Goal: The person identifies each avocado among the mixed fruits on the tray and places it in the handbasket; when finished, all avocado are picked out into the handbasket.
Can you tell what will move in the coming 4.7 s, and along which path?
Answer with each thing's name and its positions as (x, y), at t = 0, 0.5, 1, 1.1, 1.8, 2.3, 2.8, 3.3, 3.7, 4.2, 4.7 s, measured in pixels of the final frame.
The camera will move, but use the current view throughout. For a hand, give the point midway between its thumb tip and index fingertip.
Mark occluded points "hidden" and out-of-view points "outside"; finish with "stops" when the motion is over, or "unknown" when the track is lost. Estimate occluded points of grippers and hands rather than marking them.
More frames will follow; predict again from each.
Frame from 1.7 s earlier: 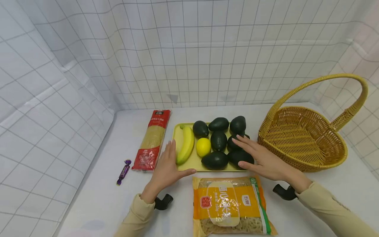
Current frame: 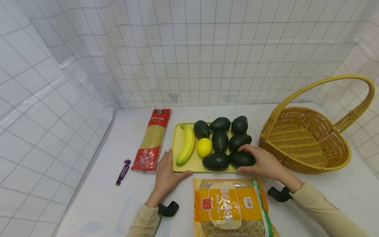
dark green avocado: (242, 159) (249, 158) (268, 156) (275, 154) (303, 126) (299, 122) (293, 123) (291, 122) stops
right hand: (232, 161) (237, 160) (259, 157) (266, 155) (292, 124) (288, 120) (283, 123) (285, 119) (289, 117) (289, 131) (239, 154)

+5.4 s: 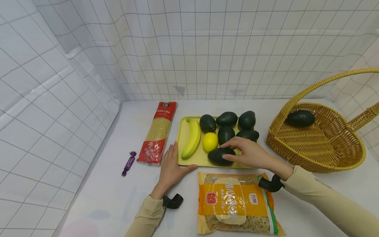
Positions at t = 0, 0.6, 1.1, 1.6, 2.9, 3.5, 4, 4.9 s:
dark green avocado: (221, 156) (222, 155) (223, 156) (222, 155) (232, 153) (256, 137) (295, 126) (305, 120)
right hand: (217, 153) (215, 153) (215, 154) (212, 156) (223, 154) (254, 138) (295, 125) (304, 114)

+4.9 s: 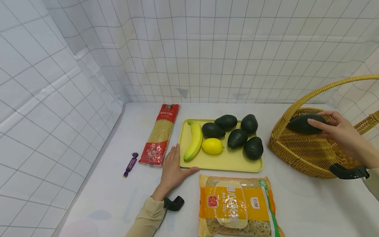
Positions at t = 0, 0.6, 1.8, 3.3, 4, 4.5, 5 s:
dark green avocado: (307, 124) (297, 130) (292, 133) (293, 137) stops
right hand: (306, 119) (292, 125) (288, 127) (297, 132) (293, 135) (265, 145) (245, 146)

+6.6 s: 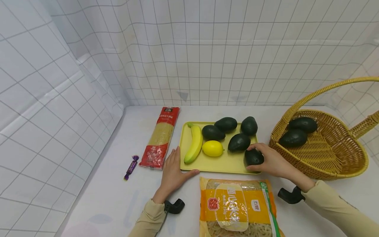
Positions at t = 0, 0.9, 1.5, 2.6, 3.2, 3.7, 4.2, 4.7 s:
dark green avocado: (254, 159) (254, 161) (255, 161) (277, 152) (323, 143) (334, 134) (328, 138) (324, 139)
right hand: (241, 159) (241, 162) (241, 165) (267, 151) (315, 140) (327, 128) (317, 133) (313, 137)

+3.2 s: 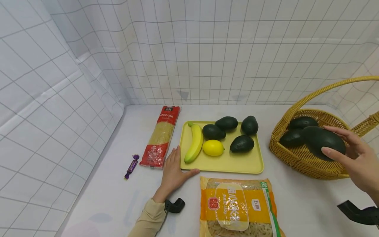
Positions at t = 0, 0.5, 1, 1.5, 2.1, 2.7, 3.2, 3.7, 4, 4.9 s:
dark green avocado: (324, 143) (336, 134) (329, 137) (325, 138) (324, 140) (322, 141) stops
right hand: (316, 139) (328, 128) (318, 133) (314, 136) (318, 137) unknown

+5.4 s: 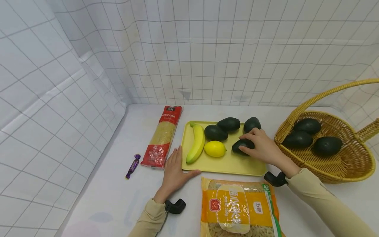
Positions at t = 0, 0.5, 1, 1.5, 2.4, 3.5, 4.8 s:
dark green avocado: (243, 147) (244, 148) (241, 153) (242, 155) (255, 153) (291, 149) (321, 144)
right hand: (233, 144) (234, 146) (230, 151) (229, 156) (244, 148) (284, 146) (309, 141)

